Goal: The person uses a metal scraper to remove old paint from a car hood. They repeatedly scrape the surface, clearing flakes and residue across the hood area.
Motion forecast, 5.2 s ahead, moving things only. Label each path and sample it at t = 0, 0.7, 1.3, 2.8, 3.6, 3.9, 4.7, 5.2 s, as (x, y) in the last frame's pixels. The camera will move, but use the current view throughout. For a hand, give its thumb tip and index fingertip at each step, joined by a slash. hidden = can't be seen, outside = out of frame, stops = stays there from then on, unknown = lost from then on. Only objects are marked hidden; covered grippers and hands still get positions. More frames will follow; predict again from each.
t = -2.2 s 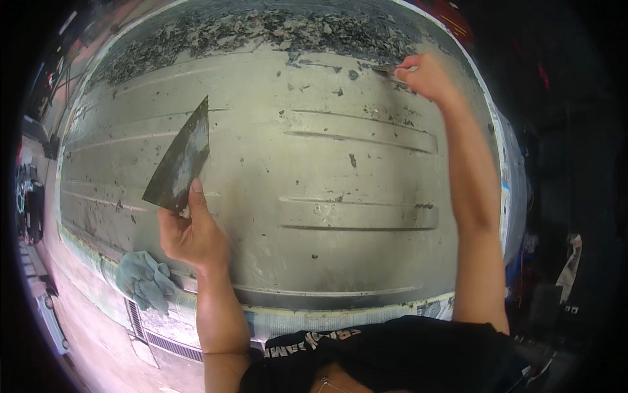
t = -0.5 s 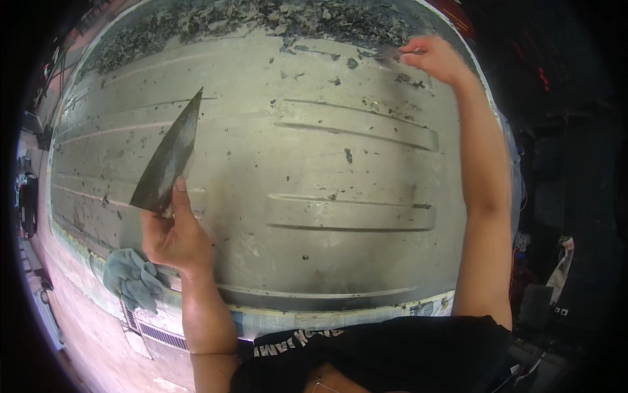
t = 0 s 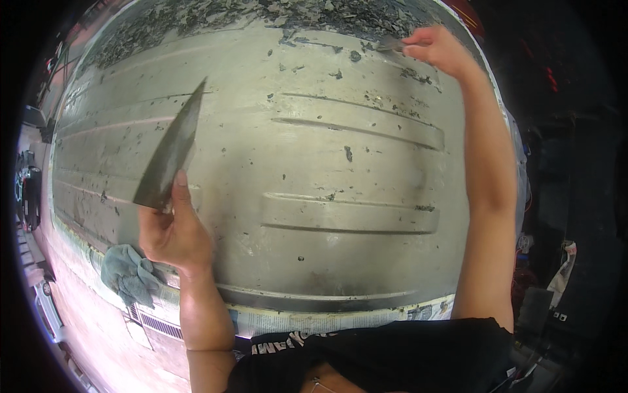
wide metal scraper: (173, 153) (149, 161) (150, 156) (154, 153) (124, 166) (62, 224) (60, 218) (68, 207)
small metal scraper: (391, 45) (388, 46) (393, 50) (333, 37) (334, 36) (330, 38) (346, 36) (323, 35)
left hand: (178, 177)/(164, 170) (158, 181)/(150, 180) (157, 180)/(150, 180) (160, 180)/(147, 175) (137, 194)/(125, 193) (75, 234)/(65, 231) (73, 244)/(72, 231) (81, 234)/(76, 225)
right hand: (405, 53)/(405, 46) (401, 49)/(403, 46) (406, 55)/(409, 52) (347, 45)/(352, 33) (347, 46)/(354, 33) (341, 39)/(348, 31) (358, 42)/(364, 30) (336, 35)/(341, 31)

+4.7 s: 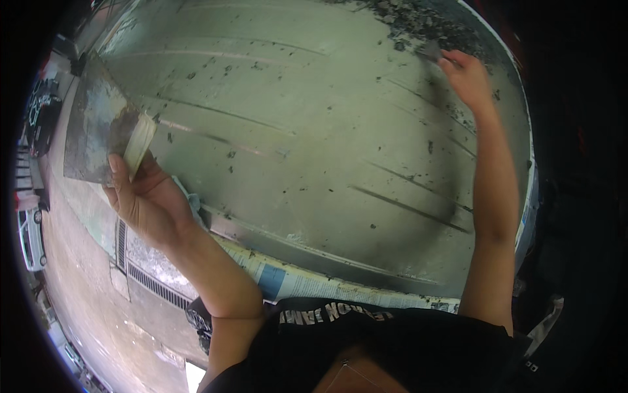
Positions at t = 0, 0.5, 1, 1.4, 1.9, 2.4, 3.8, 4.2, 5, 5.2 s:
wide metal scraper: (102, 128) (119, 117) (136, 115) (147, 110) (170, 106) (175, 101) (186, 107) (183, 102) (195, 101) (190, 103)
small metal scraper: (432, 51) (414, 44) (411, 40) (412, 42) (429, 47) (415, 41) (412, 43) (428, 54) (418, 42) (424, 50)
left hand: (109, 163)/(112, 148) (127, 154)/(121, 142) (141, 151)/(130, 144) (155, 142)/(141, 143) (179, 138)/(159, 130) (184, 130)/(163, 124) (195, 136)/(172, 129) (192, 132)/(177, 129) (202, 129)/(180, 122) (197, 129)/(178, 124)
right hand: (442, 61)/(446, 51) (427, 48)/(428, 46) (426, 46)/(428, 44) (420, 44)/(423, 41) (441, 50)/(442, 48) (425, 42)/(428, 42) (422, 55)/(429, 48) (439, 58)/(442, 56) (430, 49)/(434, 46) (432, 50)/(438, 47)

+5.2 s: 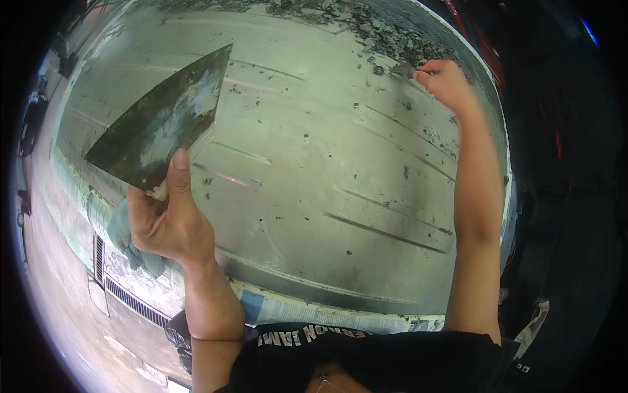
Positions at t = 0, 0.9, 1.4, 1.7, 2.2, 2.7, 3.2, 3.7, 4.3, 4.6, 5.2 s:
wide metal scraper: (169, 126) (165, 127) (179, 123) (189, 123) (181, 121) (178, 114) (180, 118) (175, 117) (184, 122) (181, 119) (191, 118)
small metal scraper: (404, 70) (403, 69) (399, 72) (401, 67) (396, 60) (384, 44) (375, 53) (390, 57) (379, 53) (388, 58) (374, 49)
left hand: (176, 154)/(157, 148) (175, 155)/(155, 149) (188, 152)/(172, 147) (193, 154)/(178, 149) (186, 152)/(171, 150) (185, 146)/(172, 144) (188, 145)/(172, 143) (183, 146)/(167, 141) (192, 151)/(178, 149) (189, 146)/(174, 144) (193, 152)/(180, 147)
right hand: (413, 70)/(419, 67) (415, 72)/(420, 67) (408, 75)/(416, 72) (413, 74)/(417, 73) (408, 67)/(415, 65) (398, 51)/(403, 50) (390, 58)/(393, 58) (400, 56)/(406, 58) (395, 55)/(401, 55) (400, 60)/(405, 58) (385, 53)/(392, 51)

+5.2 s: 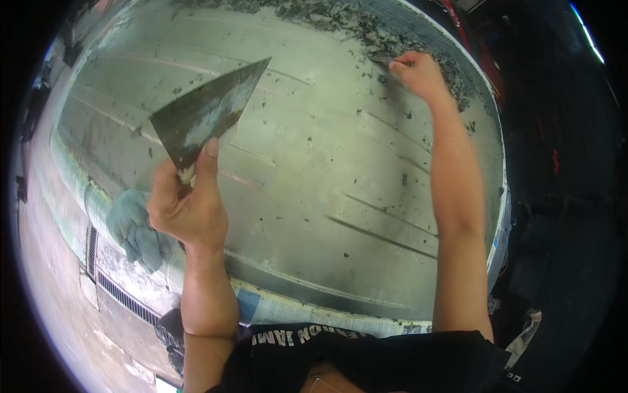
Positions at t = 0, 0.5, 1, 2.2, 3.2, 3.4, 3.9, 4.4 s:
small metal scraper: (382, 61) (388, 69) (402, 70) (377, 68) (403, 83) (388, 94) (389, 86) (386, 83)
right hand: (392, 66)/(399, 64) (399, 73)/(403, 73) (412, 76)/(416, 77) (389, 73)/(395, 70) (414, 96)/(418, 90) (401, 104)/(405, 96) (404, 96)/(411, 89) (400, 92)/(407, 83)

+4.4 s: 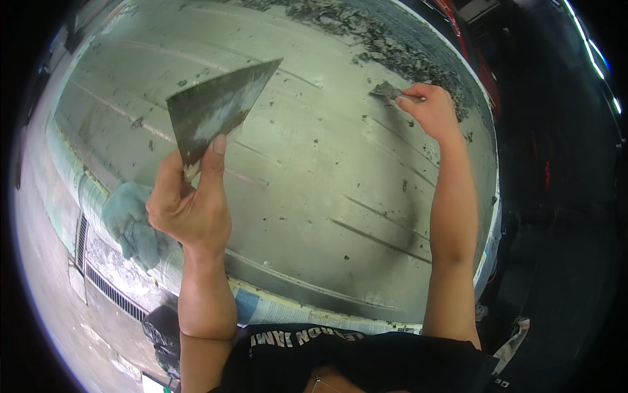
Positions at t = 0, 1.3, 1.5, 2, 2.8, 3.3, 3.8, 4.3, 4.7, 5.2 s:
wide metal scraper: (216, 110) (213, 116) (215, 109) (214, 108) (211, 112) (208, 113) (211, 114) (205, 109) (216, 108) (199, 109)
small metal scraper: (387, 91) (487, 47) (442, 96) (398, 85) (394, 83) (392, 84) (403, 92) (471, 42) (445, 129) (435, 116)
right hand: (400, 100)/(407, 92) (467, 75)/(471, 71) (452, 102)/(456, 98) (410, 101)/(412, 88) (408, 99)/(410, 87) (407, 98)/(409, 87) (417, 98)/(419, 93) (476, 56)/(476, 53) (456, 134)/(457, 136) (448, 120)/(452, 121)

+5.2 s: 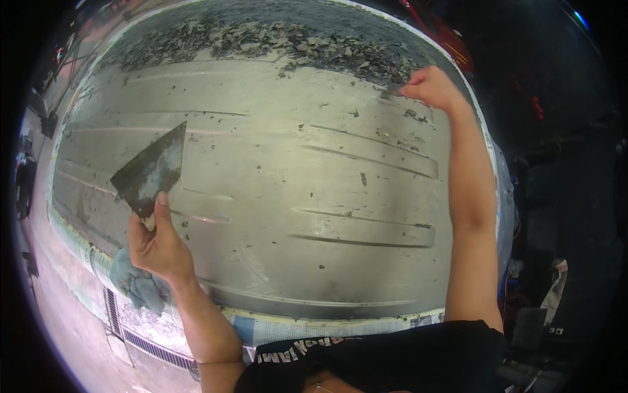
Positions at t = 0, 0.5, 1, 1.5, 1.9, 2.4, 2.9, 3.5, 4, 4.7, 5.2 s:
wide metal scraper: (153, 171) (163, 168) (161, 167) (158, 166) (158, 165) (151, 166) (159, 163) (159, 164) (157, 163) (165, 166) (157, 168)
small metal scraper: (391, 93) (391, 95) outside (448, 120) (429, 123) (436, 112) (426, 113) (405, 103) (419, 126) (422, 120) (417, 120)
right hand: (405, 93)/(410, 93) (400, 93)/(404, 94) (395, 2)/outside (455, 128)/(454, 127) (438, 137)/(440, 133) (443, 126)/(447, 121) (429, 121)/(434, 114) (422, 113)/(423, 110) (432, 130)/(432, 131) (436, 127)/(438, 129) (433, 124)/(435, 125)

